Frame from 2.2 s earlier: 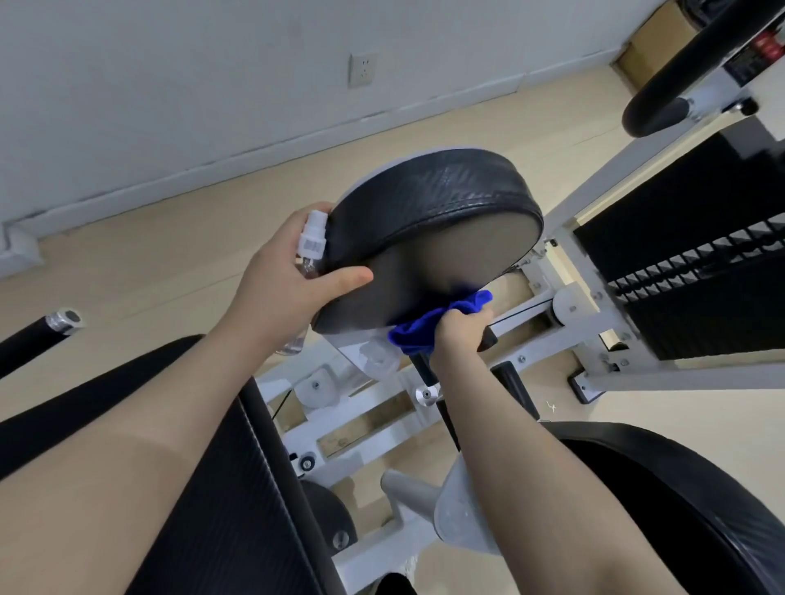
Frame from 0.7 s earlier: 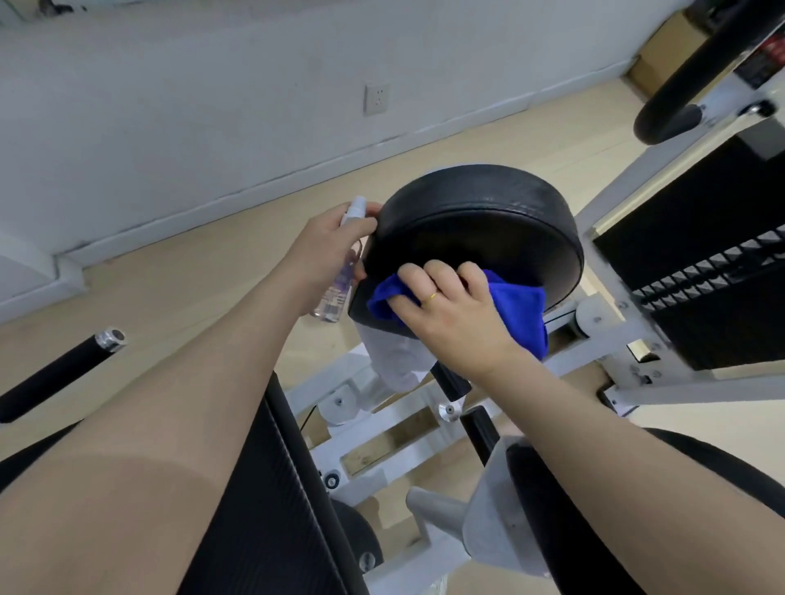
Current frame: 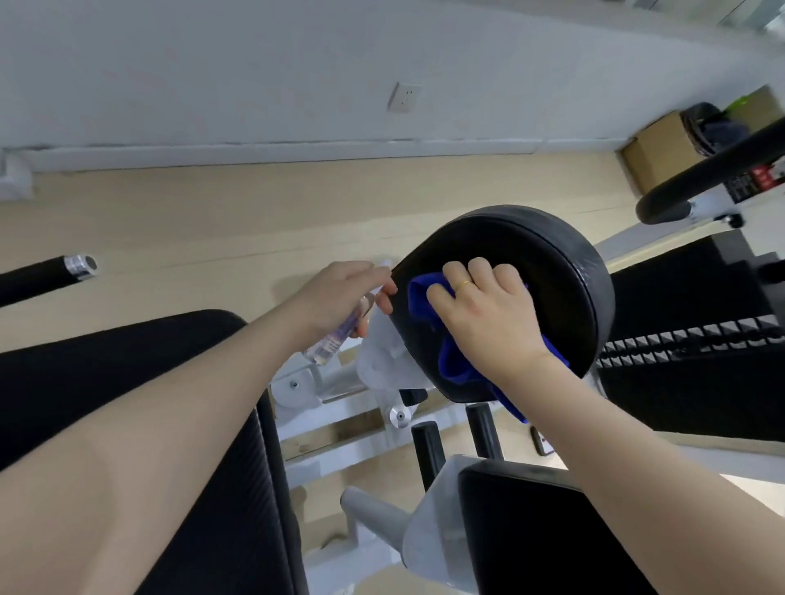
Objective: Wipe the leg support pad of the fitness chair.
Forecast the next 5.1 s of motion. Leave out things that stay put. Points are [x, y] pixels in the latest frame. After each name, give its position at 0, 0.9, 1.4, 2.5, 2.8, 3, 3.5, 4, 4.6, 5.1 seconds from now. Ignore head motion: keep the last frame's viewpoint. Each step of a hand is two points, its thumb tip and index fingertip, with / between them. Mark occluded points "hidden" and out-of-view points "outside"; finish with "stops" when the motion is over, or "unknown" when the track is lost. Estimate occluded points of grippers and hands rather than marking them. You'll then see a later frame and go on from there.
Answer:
blue cleaning cloth: [454, 343] [465, 350] [459, 414] [528, 298] [547, 297] [551, 301] [565, 317] [572, 323] [553, 300] [593, 276]
small clear spray bottle: [347, 319] [333, 303] [366, 295] [349, 281] [351, 290] [419, 265] [471, 247] [520, 229] [537, 226] [521, 211]
black oval leg support pad: [505, 301] [523, 329] [511, 316] [466, 269] [460, 277] [477, 277] [503, 296] [508, 294] [514, 305] [508, 289]
left hand: [388, 270]/[393, 295] [364, 258]/[368, 279] [405, 273]/[395, 278] [405, 283]/[398, 265] [408, 278]/[395, 219] [445, 255]/[452, 205] [568, 199]/[595, 153] [522, 233]/[526, 193] [541, 281]/[567, 192] [540, 267]/[514, 240]
right hand: [468, 308]/[461, 301] [409, 323]/[406, 316] [431, 390]/[425, 374] [592, 257]/[596, 239] [601, 252]/[592, 215] [600, 258]/[595, 221] [602, 267]/[590, 233] [601, 271]/[583, 242] [605, 246]/[594, 231] [567, 217]/[555, 206]

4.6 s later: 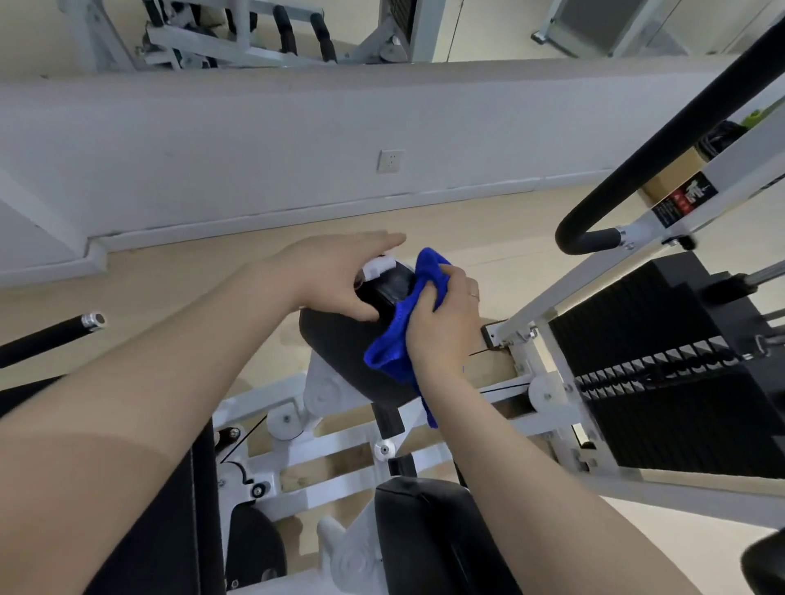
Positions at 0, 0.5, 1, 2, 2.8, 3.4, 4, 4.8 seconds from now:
blue cleaning cloth: [401, 329] [430, 308] [430, 308] [392, 299] [391, 336] [461, 361] [398, 273] [401, 310]
small clear spray bottle: [373, 271] [350, 262] [345, 259] [344, 264] [311, 275] [371, 323] [336, 316] [357, 315]
black oval leg support pad: [362, 334] [351, 323] [358, 314] [345, 321] [375, 337] [382, 411] [400, 377] [391, 426]
left hand: [374, 313]/[403, 243] [372, 303]/[348, 284] [368, 294]/[345, 272] [363, 294]/[342, 280] [337, 245]/[330, 217] [430, 307]/[402, 303] [380, 277]/[369, 288] [390, 326]/[383, 317]
right hand: [436, 283]/[434, 271] [392, 263]/[397, 254] [437, 275]/[443, 266] [398, 254]/[406, 265] [381, 294]/[372, 286] [439, 330]/[444, 336] [396, 281]/[380, 278] [387, 312]/[383, 313]

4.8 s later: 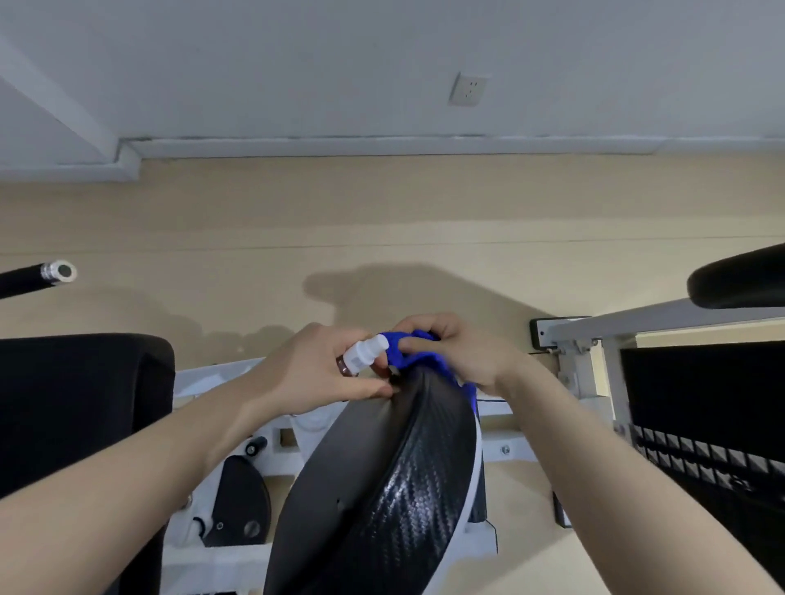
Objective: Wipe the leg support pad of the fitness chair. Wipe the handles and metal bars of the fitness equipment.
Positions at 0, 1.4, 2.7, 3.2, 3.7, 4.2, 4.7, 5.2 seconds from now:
blue cleaning cloth: [420, 353] [436, 383] [481, 462] outside outside hidden hidden hidden
small clear spray bottle: [350, 362] [334, 368] [229, 496] outside hidden hidden hidden hidden
black oval leg support pad: [378, 485] [383, 492] [347, 376] [378, 408] stops
left hand: [395, 386]/[386, 374] [370, 387]/[351, 380] [260, 499]/[267, 479] outside/[327, 579] unknown
right hand: [399, 351]/[392, 354] [406, 376]/[400, 382] [421, 491]/[401, 483] [433, 570]/[445, 517] outside unknown

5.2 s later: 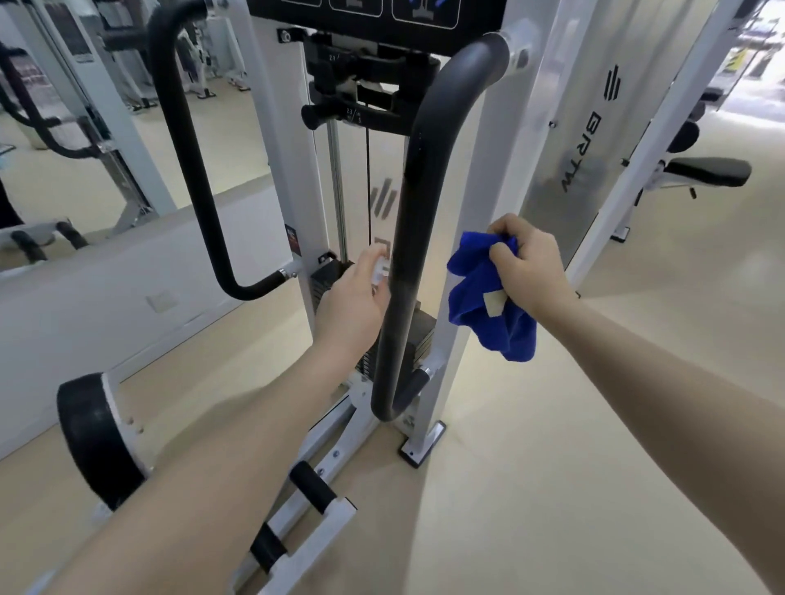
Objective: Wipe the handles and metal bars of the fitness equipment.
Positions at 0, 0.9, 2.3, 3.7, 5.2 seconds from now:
blue cleaning cloth: [489, 298] [525, 145] [458, 144] [450, 165] [421, 434]
small clear spray bottle: [379, 274] [381, 233] [361, 221] [378, 230] hidden
left hand: [392, 270]/[385, 243] [412, 213]/[406, 189] [405, 205]/[378, 188] [417, 219]/[403, 204] [376, 357]/[381, 325]
right hand: [493, 246]/[483, 241] [435, 139]/[420, 148] [493, 18]/[471, 2] [490, 64]/[452, 52] [428, 376]/[410, 367]

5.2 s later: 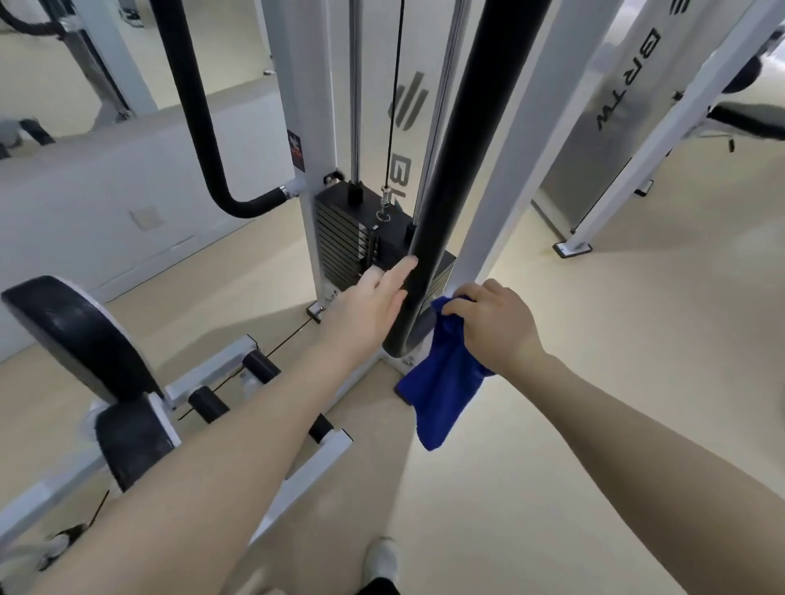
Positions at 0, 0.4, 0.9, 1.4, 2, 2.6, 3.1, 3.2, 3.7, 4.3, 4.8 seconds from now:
blue cleaning cloth: [444, 372] [471, 380] [435, 348] [434, 302] [405, 318] [418, 401] [406, 369] [419, 365] [432, 327] [400, 360] [377, 392]
small clear spray bottle: hidden [388, 328] [368, 332] [356, 324] [326, 339] [345, 347] [377, 331] [378, 327] [377, 327] [353, 338] [319, 364]
left hand: [401, 281]/[409, 245] [394, 329]/[396, 321] [377, 328]/[365, 304] [364, 304]/[364, 296] [339, 321]/[345, 314] [361, 341]/[360, 328] [403, 331]/[392, 311] [404, 329]/[394, 311] [402, 330]/[394, 312] [375, 334]/[368, 316] [341, 349]/[337, 335]
right hand: [457, 308]/[436, 298] [483, 350]/[462, 337] [451, 320]/[447, 302] [438, 279]/[442, 271] [389, 303]/[385, 304] [455, 351]/[450, 345] [407, 351]/[404, 345] [420, 329]/[416, 328] [404, 327]/[401, 336] [410, 318]/[401, 322] [423, 309]/[414, 308]

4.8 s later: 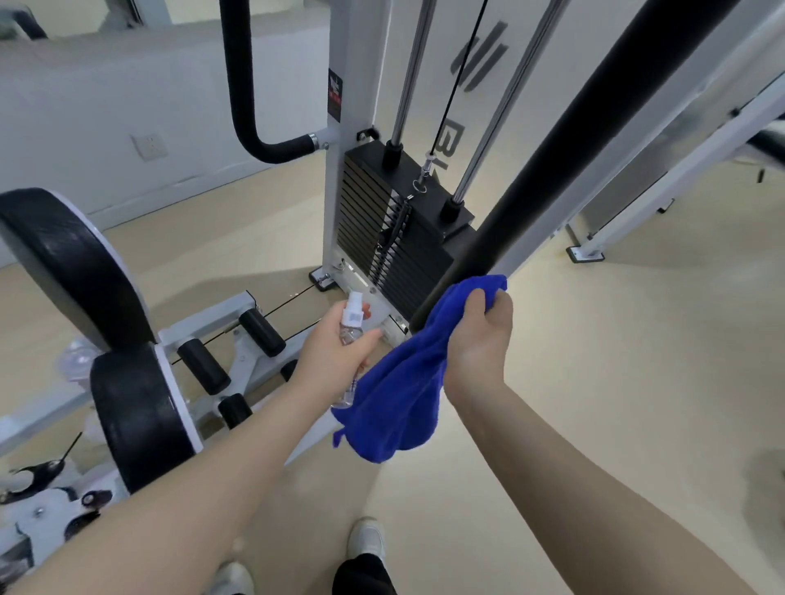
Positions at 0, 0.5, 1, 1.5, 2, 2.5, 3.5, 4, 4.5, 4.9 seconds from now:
blue cleaning cloth: [411, 380] [403, 321] [404, 332] [320, 299] [227, 269] outside [288, 7] outside outside outside
small clear spray bottle: [350, 340] [331, 343] [347, 296] [274, 284] [152, 154] outside outside outside outside outside
left hand: [377, 327]/[373, 309] [353, 330]/[353, 311] [368, 281]/[368, 262] [304, 253]/[305, 236] [171, 140]/[177, 75] outside outside outside outside outside
right hand: [478, 296]/[467, 293] [427, 343]/[423, 330] [430, 311]/[423, 295] [325, 237]/[322, 239] [256, 151]/[235, 169] outside outside outside outside outside

